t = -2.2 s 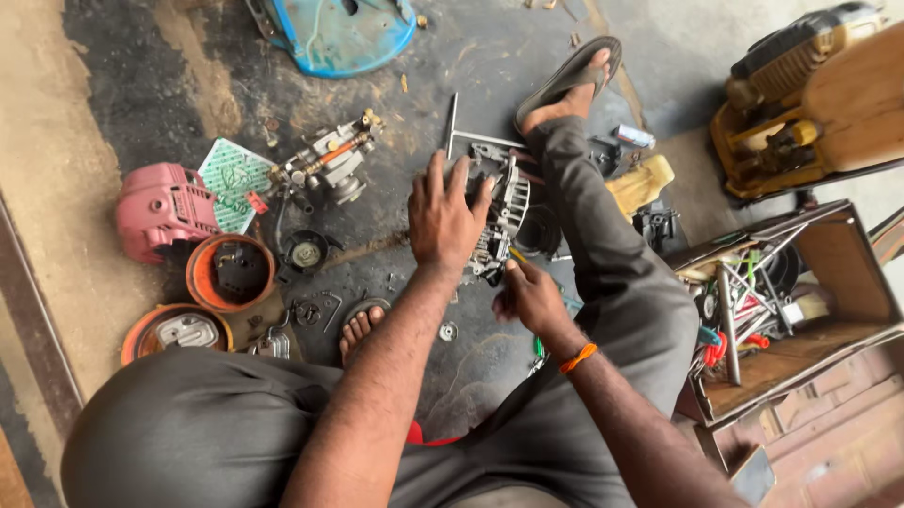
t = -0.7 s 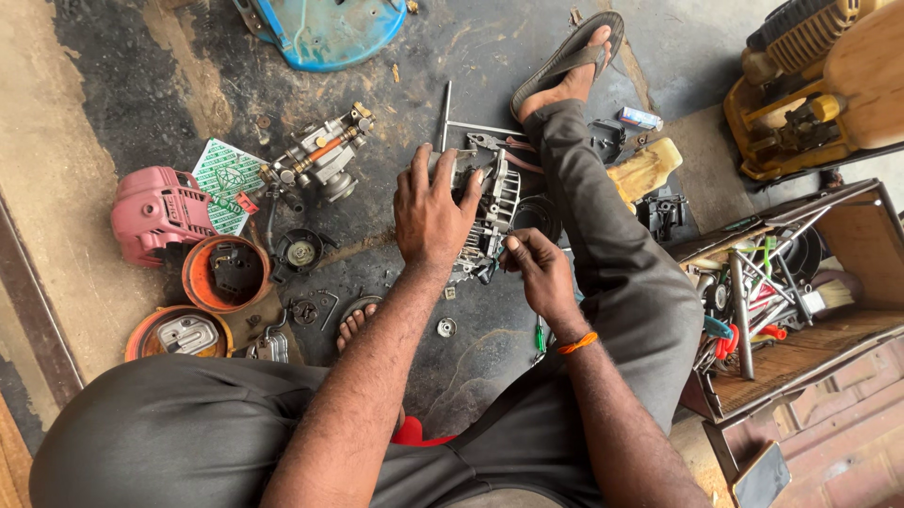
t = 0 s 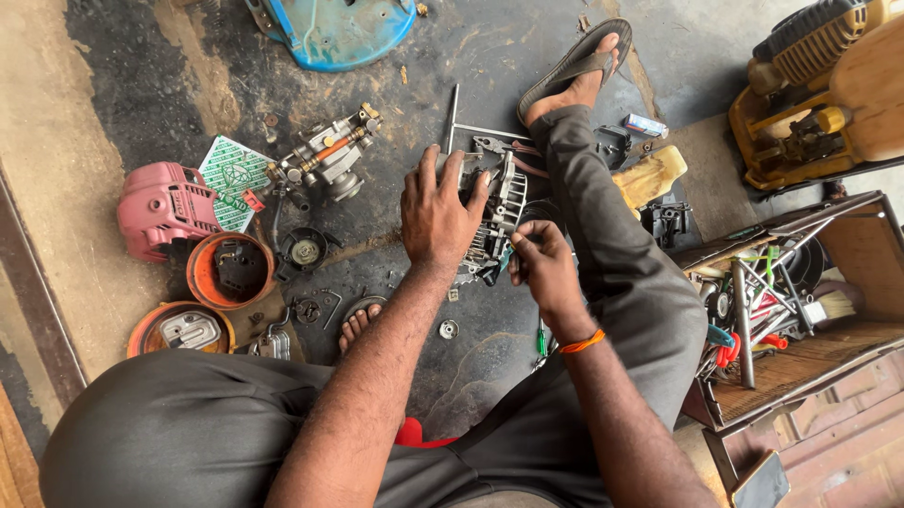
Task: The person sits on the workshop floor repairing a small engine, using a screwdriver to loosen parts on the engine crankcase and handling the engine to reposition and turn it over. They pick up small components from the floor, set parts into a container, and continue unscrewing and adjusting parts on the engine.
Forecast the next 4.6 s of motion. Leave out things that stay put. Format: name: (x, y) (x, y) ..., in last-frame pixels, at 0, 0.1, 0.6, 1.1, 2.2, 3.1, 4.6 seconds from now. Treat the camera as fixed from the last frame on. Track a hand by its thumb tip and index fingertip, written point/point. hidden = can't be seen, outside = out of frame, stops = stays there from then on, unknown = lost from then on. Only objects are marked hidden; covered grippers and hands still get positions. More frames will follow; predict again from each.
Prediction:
small thin metal tool: (508, 237) (513, 243) (511, 236) (551, 226) (523, 240) (521, 239) (514, 247)
right hand: (515, 236)/(518, 236) (522, 238)/(519, 238) (525, 239)/(523, 237) (548, 233)/(544, 227) (538, 239)/(533, 237) (542, 231)/(540, 231) (534, 241)/(537, 273)

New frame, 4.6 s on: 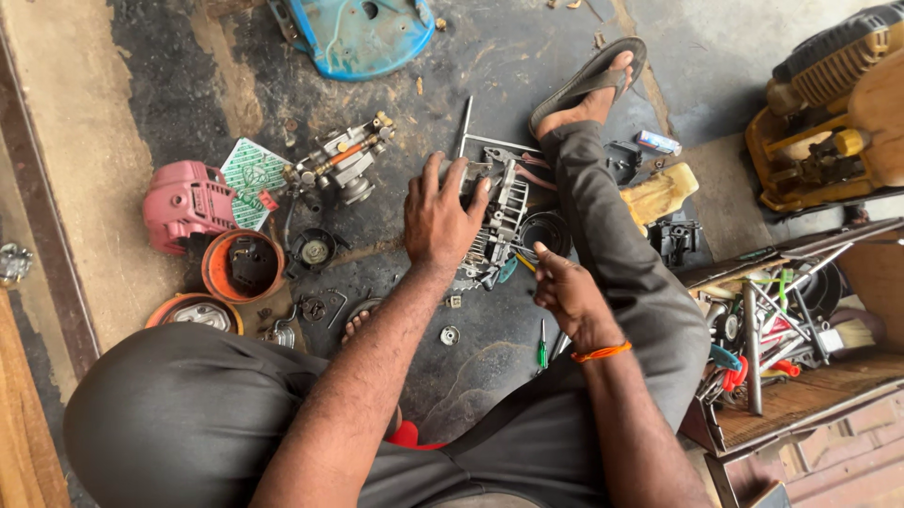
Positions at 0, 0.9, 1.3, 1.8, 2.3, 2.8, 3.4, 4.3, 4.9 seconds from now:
small thin metal tool: (523, 250) (522, 247) (522, 249) (522, 251) (522, 253) (515, 241) (508, 235) (512, 239) hidden
right hand: (542, 245)/(544, 276) (547, 249)/(536, 246) (495, 244)/(489, 251) (499, 245)/(496, 254) (531, 265)/(532, 260) (523, 246)/(526, 241) (515, 243)/(522, 240) (516, 241)/(512, 256) (518, 239)/(513, 262)

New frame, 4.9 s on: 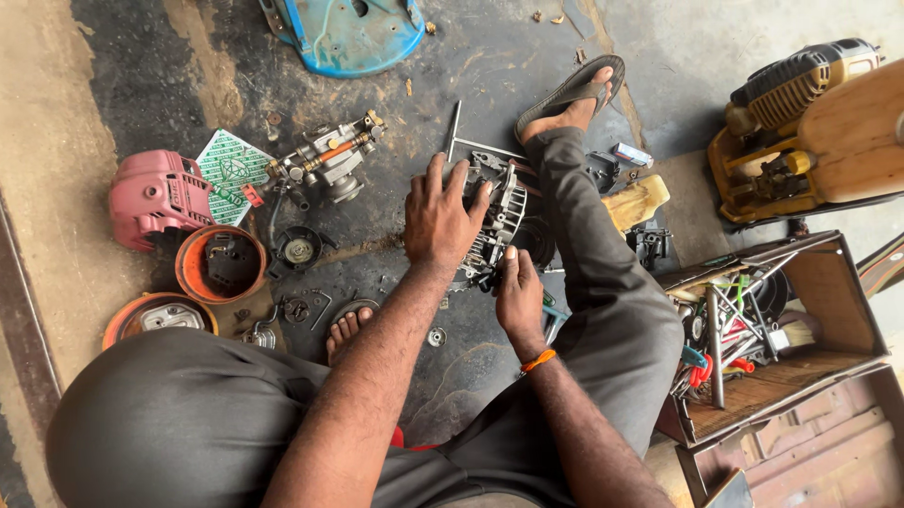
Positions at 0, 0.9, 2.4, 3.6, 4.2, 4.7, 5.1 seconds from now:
small thin metal tool: hidden hidden (502, 252) (500, 251) (515, 252) (527, 254) (537, 254)
left hand: (488, 188)/(460, 162) (498, 201)/(475, 175) (487, 192)/(460, 164) stops
right hand: (511, 249)/(504, 271) (521, 257)/(512, 287) (507, 258)/(504, 257) (507, 257)/(509, 258) (509, 252)/(492, 267) (528, 265)/(521, 271) (528, 259)/(528, 259)

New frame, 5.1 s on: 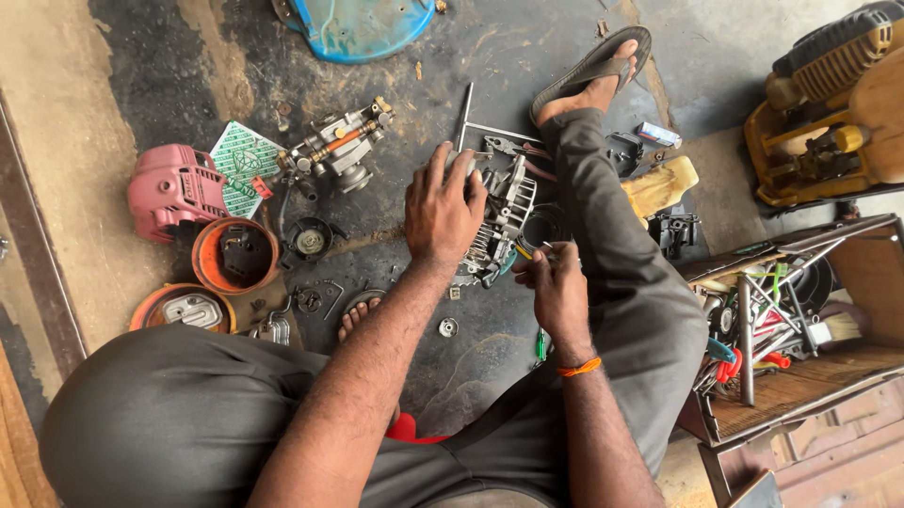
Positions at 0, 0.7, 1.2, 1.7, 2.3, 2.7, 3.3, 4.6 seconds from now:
small thin metal tool: (545, 246) (509, 239) (510, 242) (508, 242) (508, 240) hidden hidden (494, 264)
left hand: (475, 178)/(463, 152) (472, 178)/(461, 151) (473, 178)/(461, 152) (474, 177)/(462, 151) (475, 178)/(462, 152) (478, 175)/(462, 150) (502, 183)/(468, 151) (489, 179)/(463, 149)
right hand: (536, 250)/(537, 251) (523, 247)/(517, 243) (519, 247)/(515, 249) (515, 248)/(518, 249) (514, 248)/(521, 249) (518, 248)/(511, 262) (516, 246)/(505, 249) (501, 272)/(503, 278)

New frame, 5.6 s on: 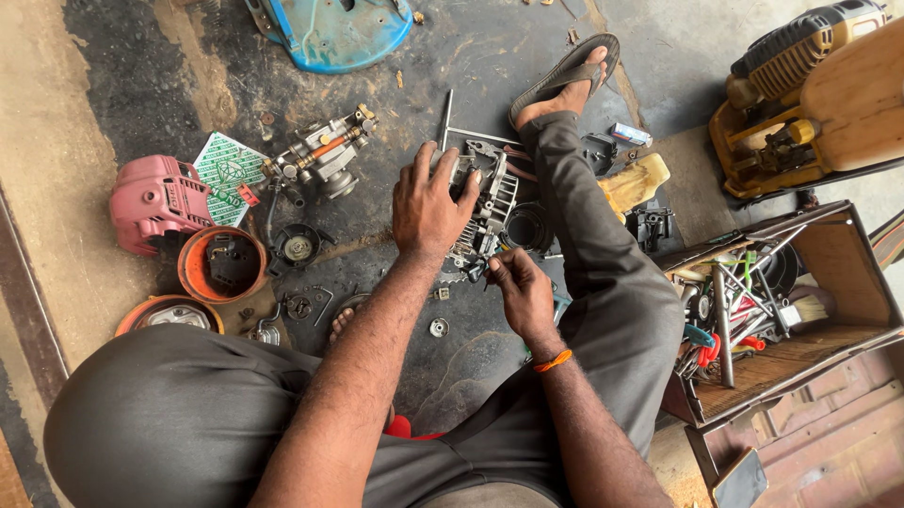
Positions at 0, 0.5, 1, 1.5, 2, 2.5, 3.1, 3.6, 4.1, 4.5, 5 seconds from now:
right hand: (490, 263)/(494, 270) (490, 265)/(491, 269) (494, 259)/(492, 266) (490, 264)/(494, 261) (489, 265)/(494, 260) (487, 261)/(490, 265) (493, 263)/(486, 278) (492, 265)/(477, 286) (493, 255)/(469, 273) (490, 279)/(496, 275) (496, 302)/(502, 297)

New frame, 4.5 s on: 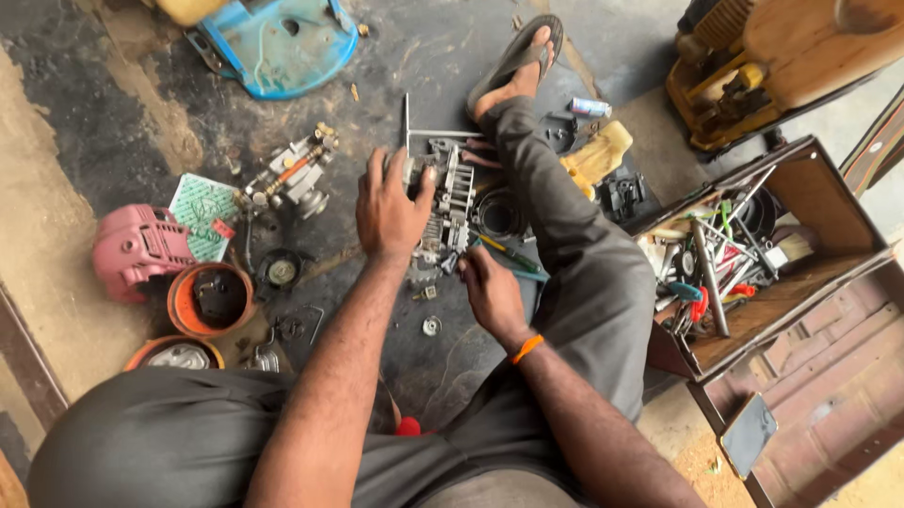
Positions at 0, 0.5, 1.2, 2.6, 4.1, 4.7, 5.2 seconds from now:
right hand: (463, 266)/(470, 261) (481, 289)/(487, 284) (462, 202)/(470, 171) (472, 177)/(462, 192) (464, 192)/(468, 168) (479, 170)/(465, 198) (474, 172)/(464, 198)

